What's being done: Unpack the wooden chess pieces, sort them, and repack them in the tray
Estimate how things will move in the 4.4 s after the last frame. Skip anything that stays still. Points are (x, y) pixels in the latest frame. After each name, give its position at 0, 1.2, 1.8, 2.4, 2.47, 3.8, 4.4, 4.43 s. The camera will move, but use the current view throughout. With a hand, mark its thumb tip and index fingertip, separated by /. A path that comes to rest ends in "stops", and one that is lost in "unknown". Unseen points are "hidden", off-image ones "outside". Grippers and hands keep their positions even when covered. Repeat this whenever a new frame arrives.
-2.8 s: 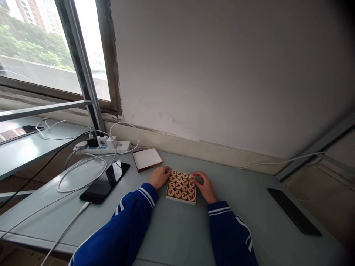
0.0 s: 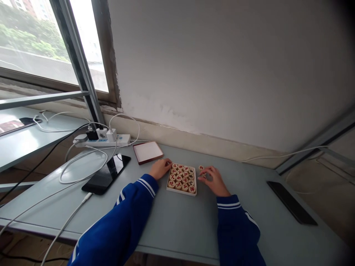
round wooden piece, red character: hidden (186, 169) (186, 169) (185, 170) (185, 169) (237, 178) hidden hidden
right hand: (198, 178)/(200, 177) (197, 174)/(194, 164) (243, 179)/(241, 171) (188, 171)/(183, 167) (188, 171)/(184, 167) (189, 177)/(187, 172) (240, 179)/(236, 177) (237, 178)/(233, 175)

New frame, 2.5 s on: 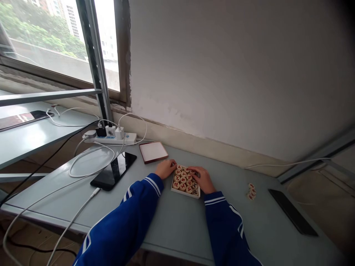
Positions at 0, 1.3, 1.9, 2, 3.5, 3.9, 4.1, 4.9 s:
round wooden piece, red character: (190, 171) (241, 183) hidden hidden hidden hidden hidden hidden
round wooden piece, red character: (189, 189) (189, 189) (189, 189) (189, 189) (189, 189) (189, 188) (199, 178) hidden
right hand: (192, 173)/(188, 168) (193, 180)/(191, 174) (243, 185)/(238, 182) (240, 183)/(235, 180) unknown

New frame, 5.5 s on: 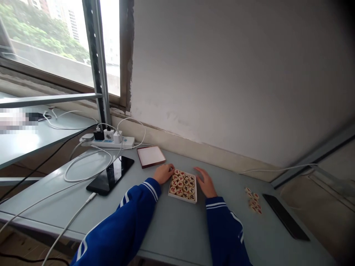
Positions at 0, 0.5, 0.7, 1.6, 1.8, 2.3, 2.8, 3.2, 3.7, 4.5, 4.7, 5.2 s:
round wooden piece, red character: hidden hidden hidden (180, 185) (180, 185) (180, 184) (183, 187) (214, 179) hidden hidden hidden hidden
round wooden piece, red character: hidden hidden hidden hidden hidden hidden hidden hidden hidden hidden (174, 184) (179, 192)
right hand: (197, 176)/(194, 169) (186, 178)/(181, 172) (185, 178)/(181, 171) (224, 183)/(222, 181) (241, 186)/(239, 181) (183, 187)/(178, 183) (184, 190)/(182, 183) (215, 179)/(217, 178) (206, 179)/(204, 171) unknown

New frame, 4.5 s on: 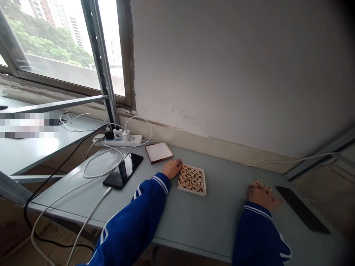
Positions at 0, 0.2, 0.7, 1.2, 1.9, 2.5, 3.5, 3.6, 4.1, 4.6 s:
round wooden piece, red character: hidden (183, 178) (188, 185) (208, 174) hidden hidden hidden hidden hidden hidden
round wooden piece, red character: hidden hidden hidden hidden hidden (184, 169) (185, 169) (191, 168) (246, 184) hidden

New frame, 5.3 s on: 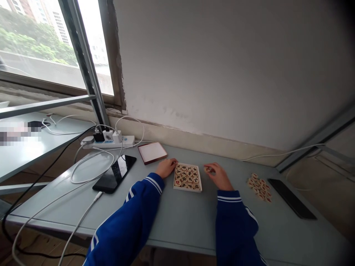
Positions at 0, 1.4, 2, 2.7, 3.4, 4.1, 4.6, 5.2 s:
round wooden piece, red character: hidden (179, 184) (225, 177) hidden hidden hidden hidden hidden
round wooden piece, black character: hidden hidden (195, 168) (196, 168) (196, 169) (197, 169) (210, 170) (230, 175)
right hand: (206, 171)/(203, 167) (179, 187)/(178, 182) (227, 178)/(223, 175) (195, 169)/(192, 167) (195, 170)/(194, 170) (195, 170)/(196, 168) (210, 167)/(209, 166) (238, 177)/(232, 170)

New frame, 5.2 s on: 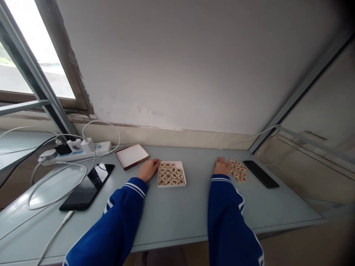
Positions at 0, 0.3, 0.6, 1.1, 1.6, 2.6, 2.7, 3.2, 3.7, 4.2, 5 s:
round wooden piece, black character: (210, 165) (222, 166) (222, 166) (222, 166) (222, 166) hidden hidden hidden hidden hidden hidden
round wooden piece, black character: hidden (179, 171) (179, 171) (180, 171) (181, 168) (224, 161) hidden hidden hidden hidden hidden
round wooden piece, black character: hidden hidden hidden hidden hidden (181, 176) (181, 176) (180, 176) (202, 167) hidden hidden
right hand: (218, 165)/(213, 160) (194, 165)/(190, 164) (187, 170)/(184, 170) (179, 173)/(178, 170) (181, 169)/(182, 167) (212, 164)/(210, 153) (198, 165)/(194, 159) (179, 177)/(179, 176) (200, 165)/(200, 164) (212, 165)/(209, 160) (222, 173)/(231, 163)

